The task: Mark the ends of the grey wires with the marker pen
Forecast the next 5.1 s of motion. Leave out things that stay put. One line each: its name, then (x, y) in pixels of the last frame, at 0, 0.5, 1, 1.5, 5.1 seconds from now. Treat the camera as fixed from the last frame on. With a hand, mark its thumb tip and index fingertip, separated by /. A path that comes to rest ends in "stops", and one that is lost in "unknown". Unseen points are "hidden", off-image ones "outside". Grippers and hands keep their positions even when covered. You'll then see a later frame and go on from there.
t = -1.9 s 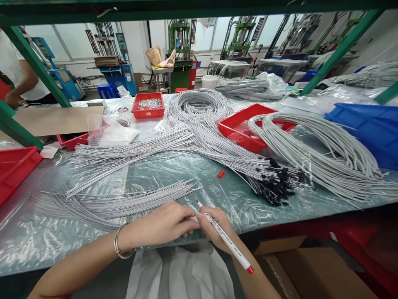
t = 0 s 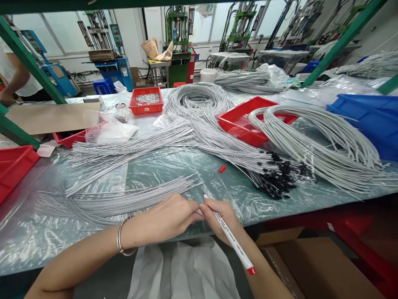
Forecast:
white and red marker pen: (229, 235) (223, 238) (264, 223) (242, 227) hidden
small bunch of grey wires: (155, 226) (158, 214) (166, 221) (168, 218) (130, 144)
left hand: (205, 216)/(193, 223) (203, 200)/(194, 213) (209, 215)/(197, 223) (210, 214)/(199, 222) (145, 142)/(146, 139)
right hand: (200, 204)/(210, 221) (204, 206)/(202, 186) (246, 201)/(234, 194) (219, 208)/(222, 220) unknown

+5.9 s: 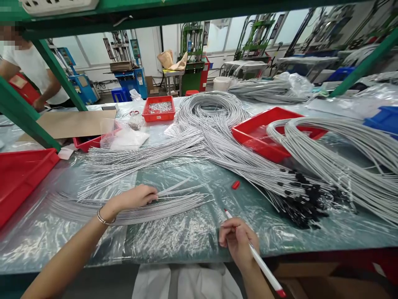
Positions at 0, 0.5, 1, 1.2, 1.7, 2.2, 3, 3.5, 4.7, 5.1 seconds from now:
white and red marker pen: (254, 252) (251, 253) (246, 251) (239, 244) (234, 246) (255, 267) (241, 258) (249, 275) (251, 261) (259, 252)
small bunch of grey wires: (132, 201) (127, 203) (126, 202) (138, 216) (164, 238) (156, 248) (157, 244) (155, 243) (158, 246) (159, 246)
left hand: (160, 196)/(154, 205) (157, 196)/(151, 204) (155, 192)/(150, 202) (164, 211)/(155, 222) (198, 237)/(187, 251) (206, 240)/(197, 256) (208, 245)/(203, 254) (205, 232)/(198, 247) (213, 242)/(204, 255) (213, 245)/(204, 261)
right hand: (238, 225)/(224, 228) (230, 224)/(221, 228) (223, 222)/(217, 227) (214, 226)/(207, 219) (215, 216)/(208, 216) (223, 226)/(209, 199) (207, 226)/(216, 247) (221, 231)/(215, 209) (216, 228)/(228, 250) (226, 221)/(224, 245)

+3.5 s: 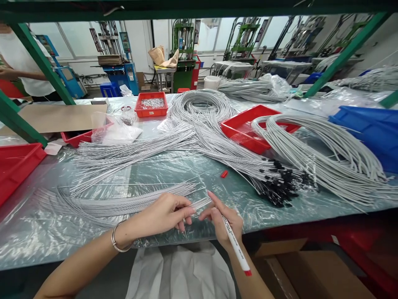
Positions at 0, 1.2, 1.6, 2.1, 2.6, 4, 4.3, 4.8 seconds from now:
white and red marker pen: (234, 242) (236, 231) (243, 224) (235, 231) (227, 246) (236, 232) (238, 231) (229, 248)
small bunch of grey wires: (152, 223) (155, 226) (156, 226) (156, 225) (155, 220) (156, 226) (157, 224) (162, 223)
left hand: (198, 209)/(192, 224) (205, 218)/(197, 230) (205, 220)/(197, 235) (205, 221)/(193, 230) (202, 206)/(196, 219) (206, 219)/(196, 229) (204, 213)/(195, 227) (210, 208)/(203, 223)
right hand: (212, 210)/(206, 191) (208, 207)/(217, 226) (216, 201)/(214, 222) (204, 208)/(214, 227) (208, 211)/(205, 191) (207, 209)/(218, 227) (214, 205)/(207, 207) (213, 213)/(213, 192)

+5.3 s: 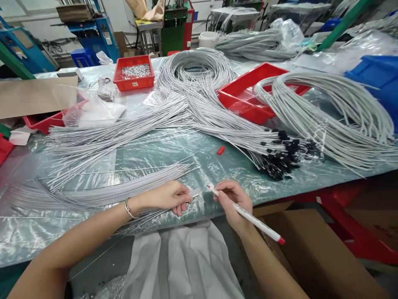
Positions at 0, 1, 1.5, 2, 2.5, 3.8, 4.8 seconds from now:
white and red marker pen: (246, 214) (232, 212) (233, 213) (234, 213) (235, 214) (190, 201) (249, 198)
small bunch of grey wires: (149, 213) (153, 207) (154, 208) (152, 210) (153, 210) (231, 222) (232, 199)
left hand: (199, 199)/(187, 209) (198, 198)/(188, 208) (199, 196)/(188, 207) (199, 198)/(187, 208) (199, 197)/(187, 208) (234, 230)/(231, 231) (164, 229)/(166, 187)
right hand: (219, 191)/(216, 193) (210, 192)/(211, 202) (210, 192)/(213, 205) (211, 193)/(215, 207) (211, 193)/(215, 207) (185, 197)/(198, 209) (239, 188)/(227, 193)

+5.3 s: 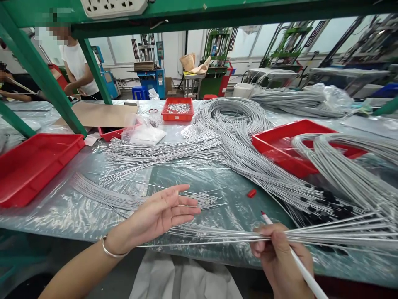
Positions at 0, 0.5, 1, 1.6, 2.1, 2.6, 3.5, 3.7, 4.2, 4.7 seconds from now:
white and red marker pen: (297, 260) (295, 259) (300, 268) (259, 250) hidden hidden (306, 267) (304, 266) (269, 253) (299, 258)
small bunch of grey wires: (271, 237) (267, 238) (228, 240) (173, 171) (164, 144) hidden hidden hidden hidden hidden
left hand: (180, 194)/(189, 188) (192, 206)/(192, 190) (216, 258)/(217, 250) (170, 172)/(173, 179) (178, 143)/(175, 145) (183, 143)/(196, 150) (189, 204)/(186, 196) (188, 196)/(182, 202) (201, 201)/(196, 214) (199, 207)/(191, 219)
right hand: (276, 232)/(261, 235) (274, 230)/(261, 235) (274, 226)/(260, 234) (234, 223)/(228, 218) unknown

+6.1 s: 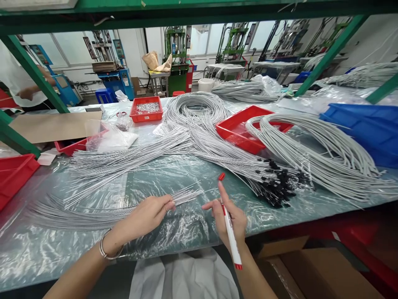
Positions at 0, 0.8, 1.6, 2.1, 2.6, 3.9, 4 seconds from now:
white and red marker pen: (231, 235) (227, 247) (229, 236) (231, 237) (229, 237) (227, 231) (227, 231)
small bunch of grey wires: (138, 219) (146, 223) (150, 230) (150, 226) stops
left hand: (174, 202)/(169, 215) (190, 206)/(181, 218) (199, 220)/(193, 228) (199, 218)/(190, 232) (200, 218)/(192, 233) (203, 216)/(195, 228) (202, 213)/(196, 226)
right hand: (213, 202)/(216, 181) (210, 213)/(215, 192) (201, 212)/(208, 225) (201, 214)/(207, 228) (201, 212)/(205, 227) (202, 208)/(210, 225) (205, 207)/(204, 216)

